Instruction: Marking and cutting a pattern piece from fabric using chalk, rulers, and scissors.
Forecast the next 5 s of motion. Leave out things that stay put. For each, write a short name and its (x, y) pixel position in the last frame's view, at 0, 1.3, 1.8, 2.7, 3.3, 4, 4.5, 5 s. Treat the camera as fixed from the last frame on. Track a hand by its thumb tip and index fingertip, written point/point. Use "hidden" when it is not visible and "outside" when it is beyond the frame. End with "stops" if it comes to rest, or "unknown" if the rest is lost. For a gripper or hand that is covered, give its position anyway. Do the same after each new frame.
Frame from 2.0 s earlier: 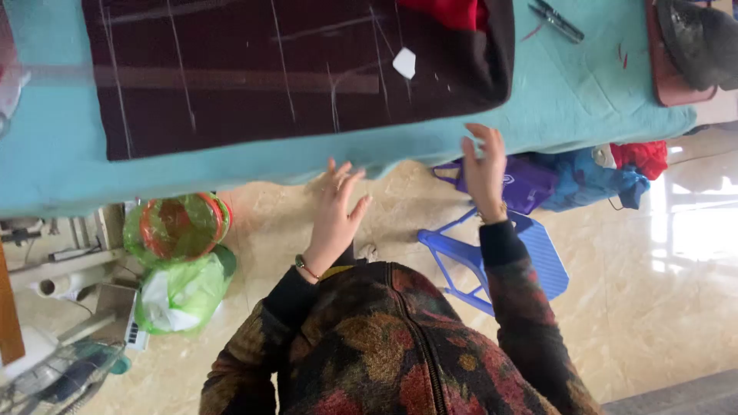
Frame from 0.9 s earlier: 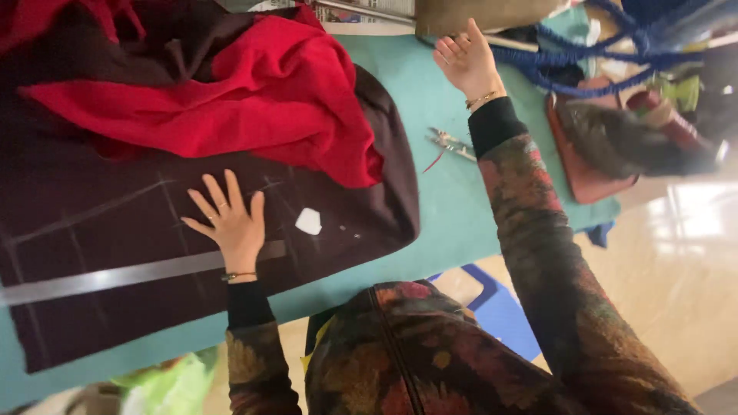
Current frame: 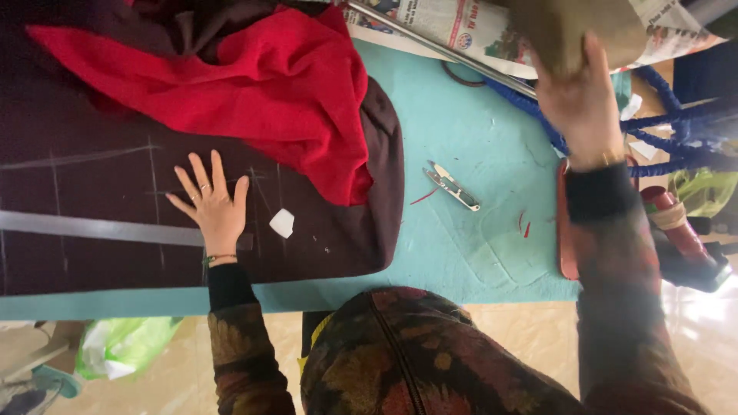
brown tailor's pressing ham: (571, 32) (495, 195) (495, 195) (495, 195) (495, 195) (484, 185) (497, 165) (498, 139)
newspaper sheet: (473, 29) hidden hidden outside hidden hidden hidden hidden
long metal rod: (421, 38) (421, 38) (421, 38) (395, 30) (482, 18) hidden hidden hidden

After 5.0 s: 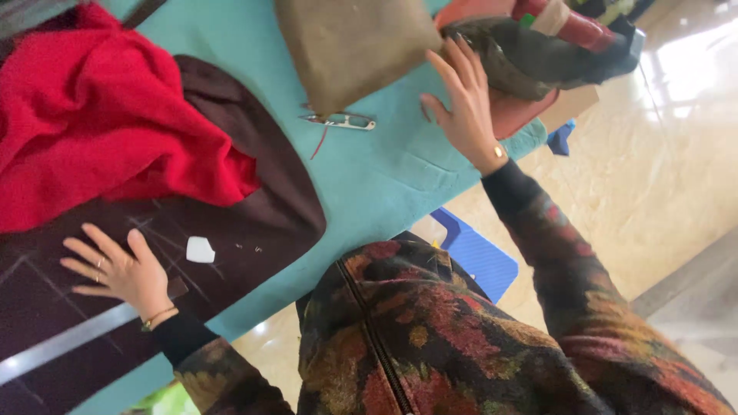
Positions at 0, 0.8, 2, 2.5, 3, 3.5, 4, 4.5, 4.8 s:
white tailor's chalk: (201, 249) (201, 249) (201, 249) (201, 249) (201, 249) (200, 249) (158, 335) (152, 340) (270, 232)
long clear straight ruler: (40, 354) (40, 354) (40, 354) (40, 354) (40, 354) (40, 354) (67, 397) (66, 403) (93, 292)
small metal thread snips: (341, 120) (372, 124) (346, 142) stops
red fleece fabric with dark backing: (104, 127) (104, 127) (112, 127) (122, 135) (132, 142) stops
left hand: (134, 232)/(83, 228) (85, 291)/(25, 289) outside outside outside outside outside outside outside
right hand: (422, 91)/(430, 52) (375, 135)/(367, 123) (52, 221)/(8, 219) unknown

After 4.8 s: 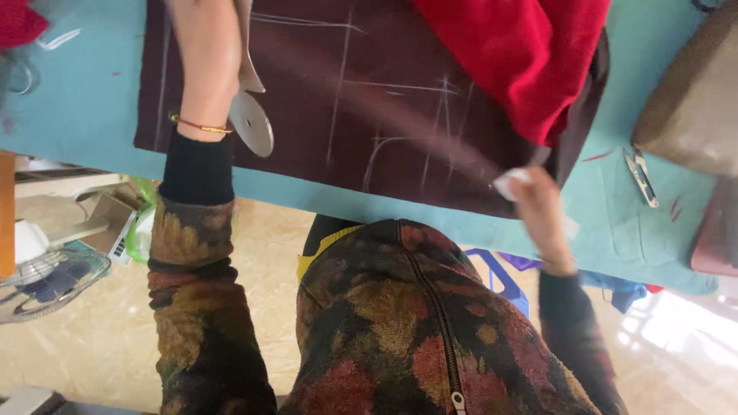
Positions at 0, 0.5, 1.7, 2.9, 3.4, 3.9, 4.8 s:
white tailor's chalk: (510, 183) (639, 223) (504, 50) (501, 37) hidden hidden (332, 39)
long clear straight ruler: (363, 101) (551, 107) hidden (557, 139) stops
grey French curve ruler: (247, 75) (377, 72) (432, 52) (427, 58) (430, 58) (446, 54) (437, 60)
left hand: (257, 6)/outside (385, 43)/(414, 60) (354, 59)/(366, 34) (361, 98)/(366, 67) (371, 74)/(364, 79) (380, 74)/(426, 69) (376, 77)/(427, 71)
right hand: (508, 182)/(510, 177) (637, 217)/(642, 233) (503, 54)/(512, 61) (507, 35)/(515, 23) unknown

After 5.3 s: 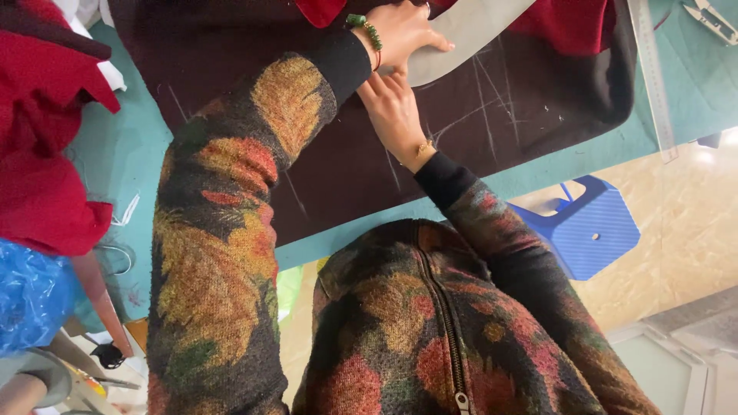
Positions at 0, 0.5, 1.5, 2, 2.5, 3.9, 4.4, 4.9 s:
white tailor's chalk: (414, 88) (438, 93) (512, 0) outside outside (382, 62) (376, 64) (369, 13)
grey French curve ruler: (467, 29) (466, 30) (484, 32) (489, 28) outside outside stops
left hand: (405, 64)/(453, 44) (398, 85)/(451, 46) (398, 62)/(456, 36) (398, 66)/(442, 26) (413, 112)/(402, 81) (397, 115)/(378, 86) stops
right hand: (372, 79)/(363, 85) (446, 92)/(428, 100) outside outside outside (381, 62)/(376, 53) (376, 63)/(372, 55) (369, 5)/(400, 14)

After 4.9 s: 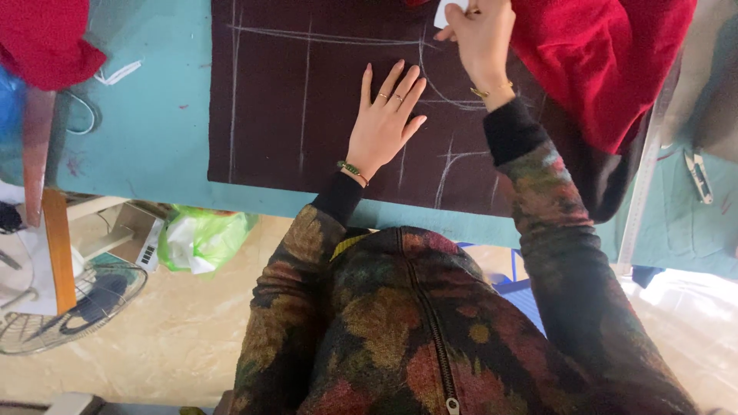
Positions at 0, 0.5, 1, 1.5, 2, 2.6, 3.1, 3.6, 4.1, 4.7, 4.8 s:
white tailor's chalk: (447, 13) (564, 176) (603, 227) (497, 201) (467, 182) (454, 192) (458, 193) (477, 189) (461, 176) (481, 160) (500, 162)
left hand: (426, 113)/(424, 79) (382, 110)/(374, 62) (255, 113)/(225, 78) (407, 195)/(416, 172) (431, 194)/(447, 177) (431, 188)/(447, 173) (426, 197)/(442, 186) (428, 186)/(449, 169) stops
right hand: (449, 8)/(474, 28) (574, 175)/(571, 184) (619, 227)/(613, 237) (504, 198)/(507, 193) (472, 175)/(471, 178) (457, 185)/(457, 186) (464, 189)/(461, 189) (477, 190)/(481, 183) (465, 179)/(469, 175) (485, 163)/(494, 163) (500, 162)/(512, 165)

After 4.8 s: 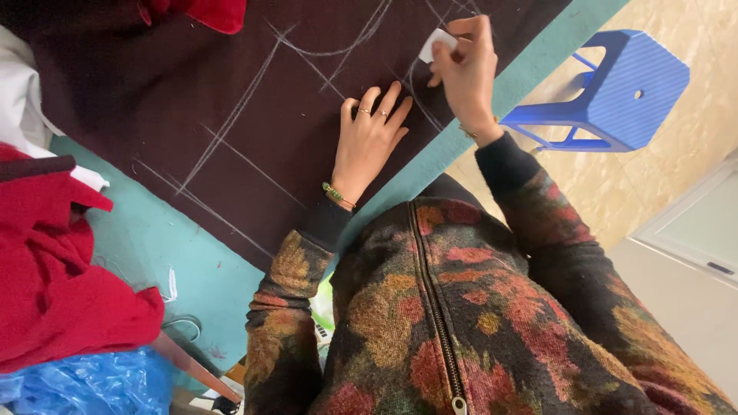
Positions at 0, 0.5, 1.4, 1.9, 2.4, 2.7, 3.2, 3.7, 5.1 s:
white tailor's chalk: (437, 46) (423, 72) outside outside outside outside outside outside (425, 49)
long clear straight ruler: hidden hidden hidden hidden outside outside (400, 187) (391, 197) (372, 233)
left hand: (405, 127)/(408, 100) (403, 127)/(407, 98) (414, 143)/(416, 105) (469, 139)/(470, 115) (484, 114)/(484, 99) (429, 125)/(410, 99) (362, 196)/(350, 189) (353, 206)/(346, 214) (354, 205)/(349, 215)
right hand: (439, 45)/(450, 36) (427, 71)/(427, 62) outside outside outside outside outside outside (428, 44)/(427, 44)

